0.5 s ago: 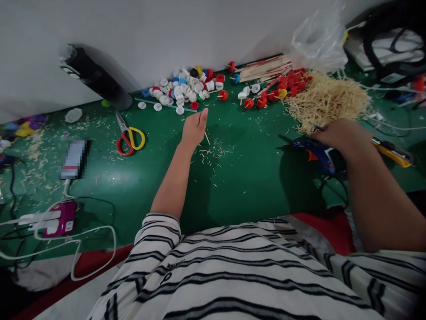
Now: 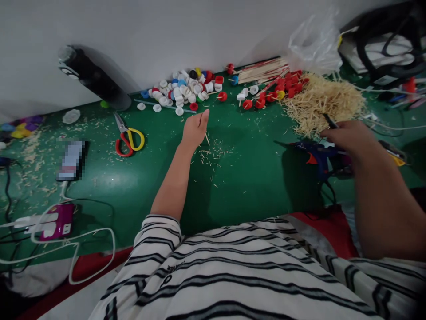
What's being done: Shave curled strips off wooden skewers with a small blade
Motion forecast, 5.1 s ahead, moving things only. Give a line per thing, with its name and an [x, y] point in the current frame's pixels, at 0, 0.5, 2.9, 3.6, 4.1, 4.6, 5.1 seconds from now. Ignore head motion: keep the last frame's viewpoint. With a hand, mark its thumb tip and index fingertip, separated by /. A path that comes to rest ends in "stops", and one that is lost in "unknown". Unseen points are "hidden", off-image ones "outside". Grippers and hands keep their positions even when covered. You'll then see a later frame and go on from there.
small black-handled blade: [330, 122] [372, 110] [287, 157] [274, 135] [294, 134] [320, 167] [329, 165]
blue hot glue gun: [314, 152] [314, 152] [291, 150] [302, 157] [306, 152] stops
short dark stick: hidden [330, 126] [284, 150] stops
right hand: [319, 133]/[325, 139] [344, 111]/[335, 116] [283, 154]/[286, 147] [274, 141]/[282, 144] [289, 140]/[295, 141] [312, 166]/[321, 163] [321, 170]/[323, 171]

